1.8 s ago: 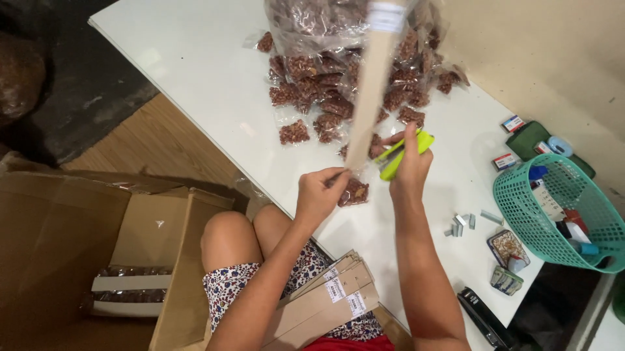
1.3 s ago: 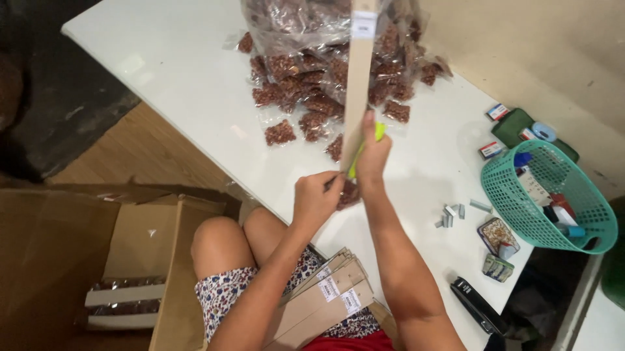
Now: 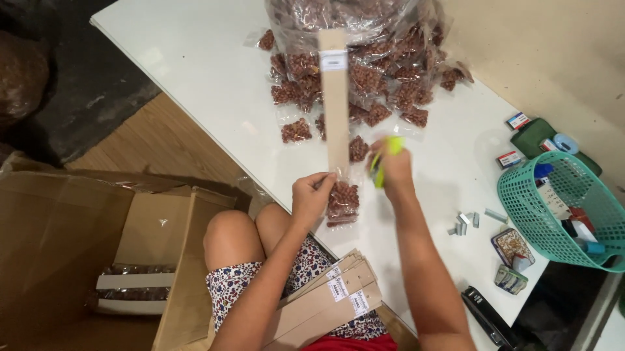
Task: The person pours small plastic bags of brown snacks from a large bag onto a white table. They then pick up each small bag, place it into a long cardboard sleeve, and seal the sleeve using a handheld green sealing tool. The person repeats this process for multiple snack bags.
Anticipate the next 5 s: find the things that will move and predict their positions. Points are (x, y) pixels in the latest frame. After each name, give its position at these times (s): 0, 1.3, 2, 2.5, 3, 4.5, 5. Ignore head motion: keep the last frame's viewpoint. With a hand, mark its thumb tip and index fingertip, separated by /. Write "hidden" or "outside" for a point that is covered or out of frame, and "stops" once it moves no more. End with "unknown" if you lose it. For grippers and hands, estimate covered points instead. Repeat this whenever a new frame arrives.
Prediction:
lime green stapler: (386, 159) (373, 169) (381, 147) (366, 150) (410, 125) (361, 149) (424, 108)
long labeled cardboard strip: (336, 117) (325, 133) (336, 135) (350, 136) (330, 145) (341, 148) (316, 160)
small bag of brown snacks: (342, 216) (344, 227) (347, 232) (352, 232) (353, 238) (358, 242) (355, 245)
small bag of brown snacks: (343, 195) (342, 215) (347, 217) (352, 219) (350, 226) (356, 231) (350, 234)
small bag of brown snacks: (357, 149) (357, 205) (344, 195) (353, 196) (348, 199) (360, 216) (356, 220)
small bag of brown snacks: hidden hidden hidden hidden (406, 123) (350, 197) (336, 200)
left hand: (339, 176)/(340, 176) (324, 177)/(325, 172) (338, 179)/(339, 180) (344, 181)/(349, 181) (333, 183)/(333, 185) (340, 182)/(344, 180) (317, 180)/(318, 181)
right hand: (375, 147)/(371, 151) (357, 175)/(356, 166) (377, 125)/(369, 135) (359, 119)/(356, 145) (392, 125)/(403, 123) (363, 117)/(355, 139) (408, 111)/(422, 115)

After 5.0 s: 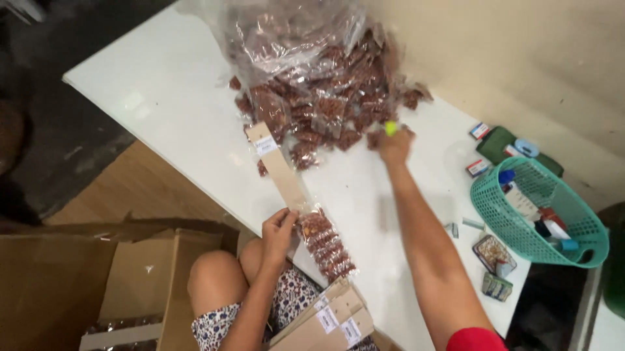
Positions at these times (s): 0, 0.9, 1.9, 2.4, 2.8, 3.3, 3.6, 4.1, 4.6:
lime green stapler: (391, 129) (340, 195) (364, 190) (336, 175) (355, 169) (333, 168) (316, 151) (381, 173) (333, 180)
long labeled cardboard strip: (293, 191) (303, 184) (299, 192) (309, 185) (318, 185) (320, 186) (280, 202) (299, 199) (303, 194)
small bag of brown snacks: (316, 227) (325, 232) (326, 237) (329, 239) (331, 240) (331, 240) (313, 242) (323, 245) (321, 245)
small bag of brown snacks: (383, 139) (315, 213) (317, 221) (324, 229) (326, 230) (325, 231) (303, 233) (313, 232) (313, 235)
small bag of brown snacks: hidden hidden (371, 180) (319, 212) (325, 212) (326, 214) (294, 216) (309, 214) (314, 222)
small bag of brown snacks: hidden hidden hidden hidden hidden (299, 155) (302, 154) (340, 183) (307, 207)
left hand: (296, 211)/(297, 211) (304, 203)/(303, 195) (295, 202)/(295, 199) (303, 197)/(308, 195) (316, 200)/(319, 199) (313, 204)/(319, 200) (276, 209)/(282, 212) (290, 199)/(288, 197) (286, 194)/(295, 190)
right hand: (376, 133)/(390, 135) (316, 199)/(318, 189) (365, 195)/(368, 184) (320, 194)/(322, 180) (343, 146)/(343, 156) (325, 141)/(324, 157) (301, 159)/(330, 142) (357, 178)/(363, 166) (315, 188)/(315, 181)

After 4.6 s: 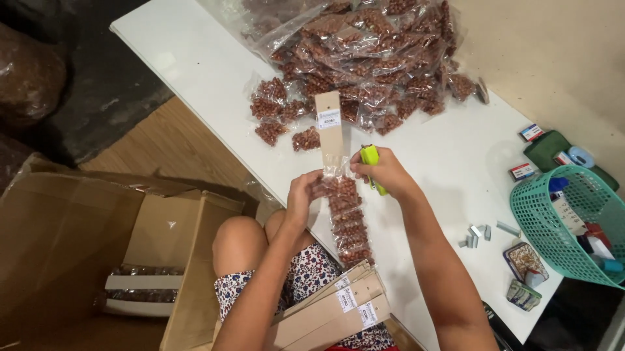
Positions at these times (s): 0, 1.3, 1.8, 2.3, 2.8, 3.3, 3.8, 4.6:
lime green stapler: (372, 164) (373, 143) (406, 175) (364, 205) (366, 152) (384, 140) (367, 132) (398, 127)
long labeled cardboard strip: (338, 174) (321, 165) (293, 167) (300, 169) (336, 174) (344, 171) (352, 176) (333, 176)
small bag of brown snacks: (356, 257) (355, 249) (350, 235) (353, 243) (362, 253) stops
small bag of brown snacks: (353, 248) (352, 239) (344, 226) (347, 232) (359, 244) (360, 243) (364, 245) (359, 244)
small bag of brown snacks: (352, 238) (348, 228) (337, 216) (340, 222) (356, 233) (357, 233) (362, 236) (356, 235)
small bag of brown snacks: (349, 227) (344, 217) (330, 207) (332, 212) (352, 222) (355, 223) (361, 226) (351, 224)
small bag of brown snacks: (347, 216) (340, 207) (323, 198) (325, 201) (349, 213) (353, 214) (359, 216) (348, 214)
small bag of brown snacks: (345, 204) (336, 195) (316, 188) (319, 191) (346, 202) (351, 203) (357, 206) (345, 203)
small bag of brown snacks: (341, 187) (331, 180) (305, 174) (310, 176) (344, 193) (350, 194) (357, 196) (341, 192)
small bag of brown snacks: hidden hidden (373, 186) (351, 222) (345, 182) (348, 179) (355, 182) (336, 176)
left hand: (321, 171)/(329, 169) (311, 166)/(315, 166) (285, 161)/(285, 162) (290, 162)/(288, 164) (322, 172)/(323, 161) (334, 162)/(339, 164) (341, 164)/(345, 162) (320, 160)/(322, 153)
right hand: (351, 169)/(352, 162) (357, 124)/(367, 136) (385, 177)/(385, 173) (351, 223)/(345, 212) (342, 167)/(348, 158) (373, 123)/(372, 132) (363, 96)/(362, 119) (381, 130)/(384, 119)

